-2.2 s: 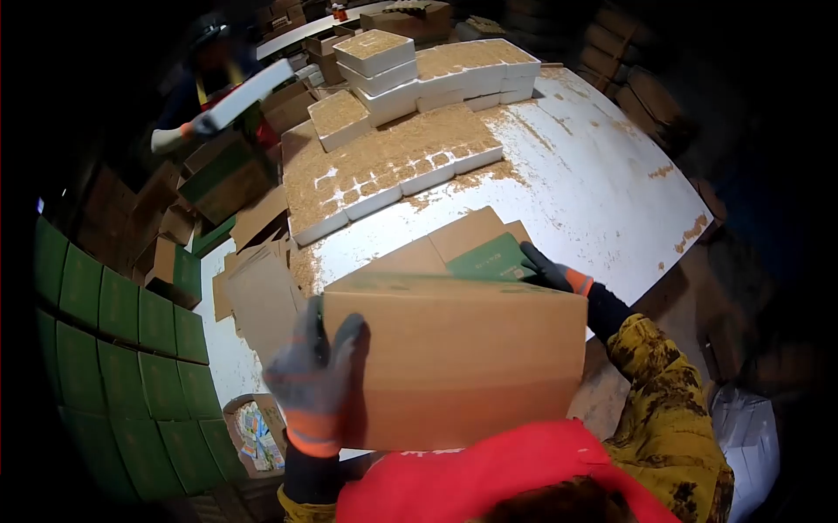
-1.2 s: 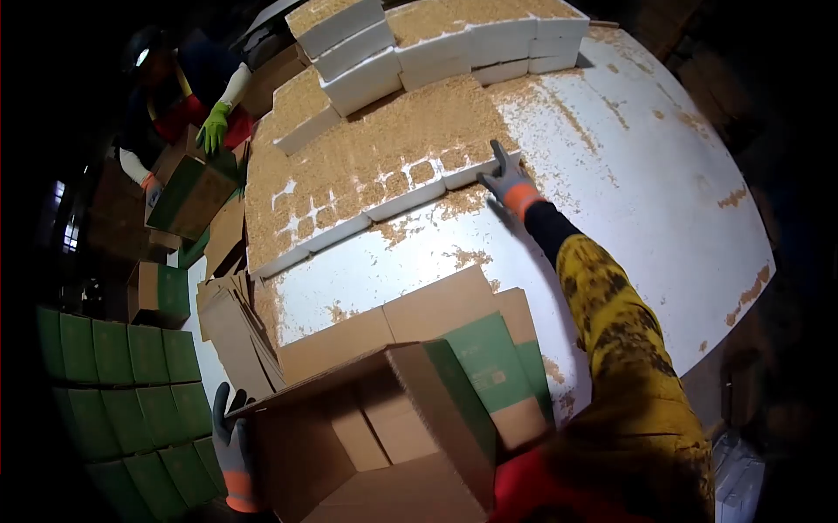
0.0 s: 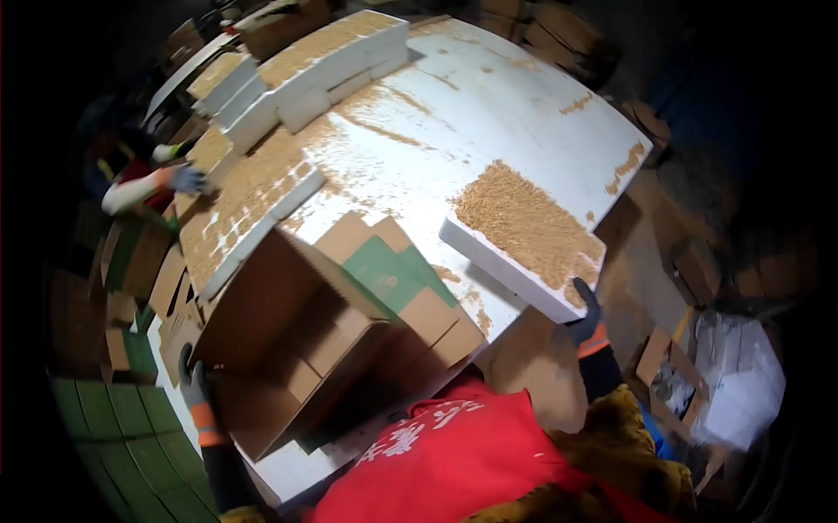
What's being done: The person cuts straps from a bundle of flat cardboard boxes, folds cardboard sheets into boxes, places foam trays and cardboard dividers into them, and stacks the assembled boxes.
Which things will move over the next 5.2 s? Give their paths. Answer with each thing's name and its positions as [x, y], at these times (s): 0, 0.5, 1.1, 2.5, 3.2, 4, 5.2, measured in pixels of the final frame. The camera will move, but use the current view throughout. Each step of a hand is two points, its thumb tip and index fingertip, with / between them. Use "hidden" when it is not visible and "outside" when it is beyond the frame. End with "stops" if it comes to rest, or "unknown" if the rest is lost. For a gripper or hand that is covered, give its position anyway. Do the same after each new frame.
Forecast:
green and brown cardboard box: [299, 346] [306, 428] [281, 384] [300, 352] [289, 361] [256, 403] [200, 460]
white foam tray filled with husks: [524, 242] [277, 317] [269, 358] [296, 370] [307, 348] hidden hidden
white foam tray filled with husks: [281, 177] [281, 177] [281, 177] [484, 221] [501, 223] [263, 372] [243, 396]
flat cardboard divider sheet: [181, 343] [181, 343] [181, 343] [181, 343] [181, 343] [181, 343] [176, 313]
left hand: [196, 363]/[186, 345] [197, 368]/[188, 354] [197, 375]/[191, 361] [193, 367]/[198, 360] [197, 372]/[197, 361] [186, 388]/[189, 369] [142, 435]/[145, 423]
right hand: [577, 291]/[576, 273] [412, 298]/[371, 234] [308, 326]/[342, 285] [541, 227]/[542, 225] [606, 260]/[581, 236] [284, 332]/[314, 296] [143, 416]/[134, 366]

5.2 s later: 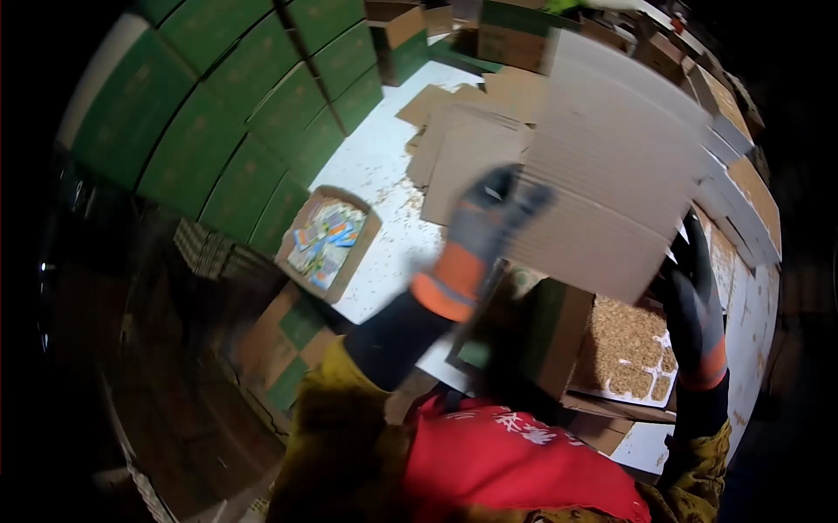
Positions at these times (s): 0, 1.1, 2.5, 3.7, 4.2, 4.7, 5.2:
green and brown cardboard box: [583, 346] [583, 346] [624, 344] hidden hidden hidden hidden
flat cardboard divider sheet: [605, 170] [710, 260] [586, 338] hidden hidden hidden hidden
left hand: [537, 183]/[528, 172] [327, 198]/[329, 200] [605, 330]/[585, 305] unknown
right hand: [673, 272]/[681, 215] [725, 344]/[731, 321] [658, 377]/[698, 339] unknown

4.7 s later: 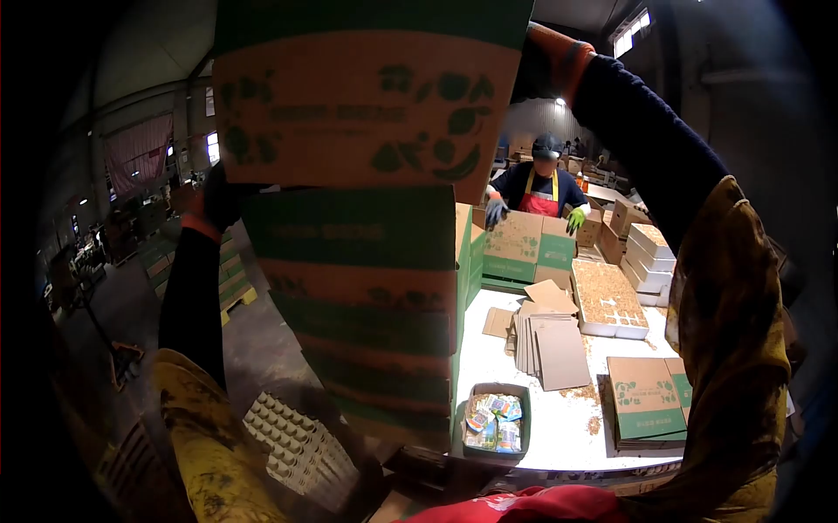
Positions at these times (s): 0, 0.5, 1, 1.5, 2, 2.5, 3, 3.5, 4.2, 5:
green and brown cardboard box: [367, 92] [369, 82] [388, 109] [391, 114] [380, 124] [547, 202] stops
left hand: [235, 176]/[237, 152] [239, 189]/[240, 170] [237, 200]/[238, 185] [242, 206]/[247, 192] [256, 235]/[258, 220] [274, 279]/[263, 262] [295, 333]/[287, 325] [287, 335]/[278, 325] [412, 463]/[404, 457] [630, 391]/[608, 390]
right hand: [492, 34]/[496, 33] [485, 36]/[494, 30] [485, 65]/[493, 49] [481, 91]/[490, 80] [449, 103]/[443, 86] [476, 400]/[485, 367] [435, 434]/[454, 410] [420, 432]/[438, 407] [437, 429]/[441, 406] [705, 382]/[711, 378]

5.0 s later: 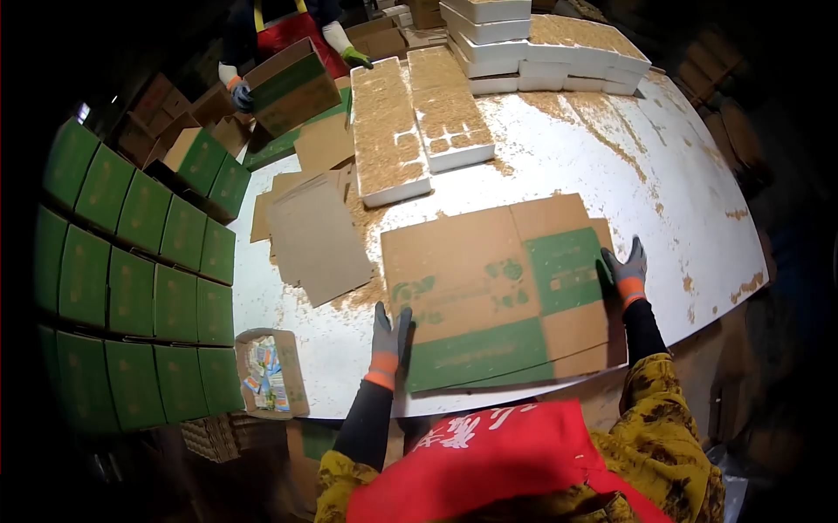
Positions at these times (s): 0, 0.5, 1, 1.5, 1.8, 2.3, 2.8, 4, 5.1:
white foam tray filled with husks: [454, 131] [454, 131] [454, 131] [454, 131] [454, 131] [454, 131] [454, 131] [457, 138] [638, 330]
green and brown cardboard box: [498, 294] [462, 318] [492, 292] [501, 359] [517, 377] [507, 327] [491, 366] [425, 348] [400, 318]
left hand: [406, 315]/[380, 305] [373, 366]/[357, 356] [331, 347]/[326, 305] [334, 355]/[335, 340] [278, 362]/[264, 353] [382, 340]/[412, 325] [392, 334]/[346, 312] [323, 340]/[299, 318] [297, 321]/[294, 300]
right hand: [603, 254]/[619, 242] [544, 288]/[564, 260] [605, 274]/[607, 250] [533, 409]/[515, 364] [680, 426]/[683, 413] [585, 339]/[575, 312] [617, 344]/[590, 317] [502, 145]/[516, 149] [658, 375]/[662, 367]

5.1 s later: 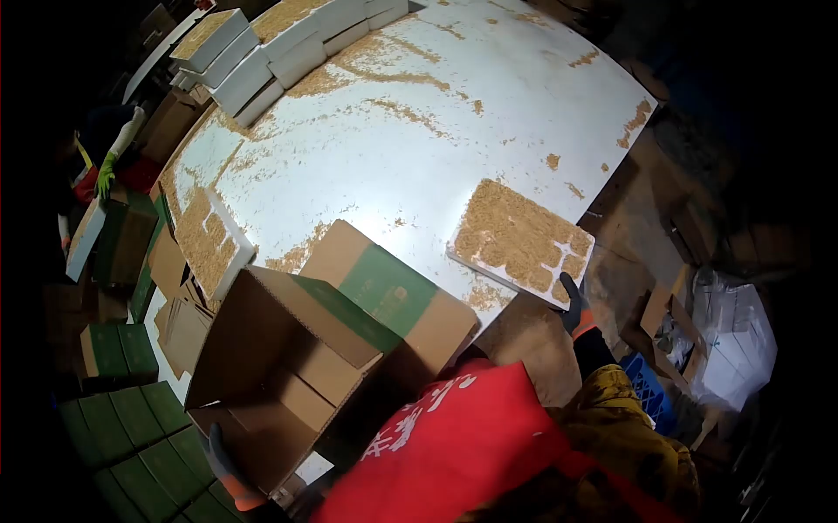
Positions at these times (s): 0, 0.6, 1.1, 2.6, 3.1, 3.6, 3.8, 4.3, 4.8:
white foam tray filled with husks: [521, 243] [251, 349] [236, 429] [307, 393] [286, 388] [298, 368] [290, 373] hidden hidden
white foam tray filled with husks: [212, 242] [212, 242] [212, 242] [364, 142] [507, 223] [484, 185] [348, 195] [254, 390] [253, 407]
green and brown cardboard box: [288, 379] [283, 391] [306, 389] [293, 386] [288, 377] [292, 373] [290, 377] [287, 387] [274, 385]
left hand: [218, 438]/[207, 423] [210, 434]/[202, 414] [211, 449]/[206, 425] [229, 452]/[217, 439] [223, 435]/[220, 416] [226, 436]/[216, 422] [217, 435]/[207, 420] [207, 454]/[202, 434] [216, 468]/[211, 455]
right hand: [568, 279]/[571, 265] [458, 310]/[429, 281] [252, 396]/[256, 333] [421, 159]/[414, 156] [571, 252]/[577, 235] [577, 237]/[565, 220] [516, 233]/[493, 205] [246, 391]/[244, 337] [190, 420]/[194, 405]

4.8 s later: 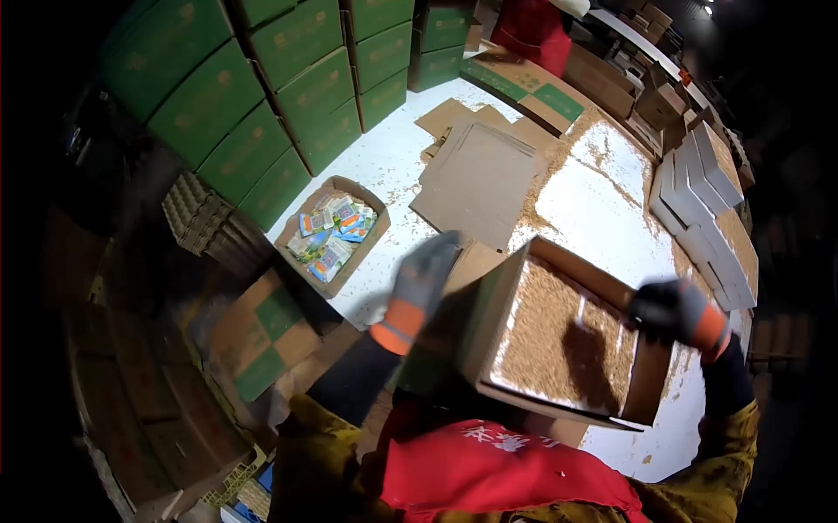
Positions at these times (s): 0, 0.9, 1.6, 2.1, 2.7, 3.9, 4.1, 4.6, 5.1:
green and brown cardboard box: [557, 337] [557, 337] [557, 337] [557, 337] [557, 337] [578, 338] [574, 338] [549, 335] [573, 337]
flat cardboard divider sheet: [478, 183] [571, 190] [656, 198] [660, 230] [676, 227] [574, 339] [564, 346] [556, 344] [574, 347]
left hand: [443, 248]/[447, 234] [349, 229]/[345, 213] [341, 220]/[324, 217] [353, 234]/[339, 220] [332, 213]/[328, 210] [514, 323]/[515, 273] [506, 300]/[513, 275] [536, 344]/[512, 302] [485, 319]/[486, 310]
right hand: [627, 312]/[631, 314] [607, 205]/[604, 200] [684, 254]/[681, 241] [683, 295]/[682, 281] [691, 295]/[694, 280] [526, 395]/[510, 356] [533, 388]/[521, 351] [612, 375]/[626, 344] [639, 383]/[645, 351]

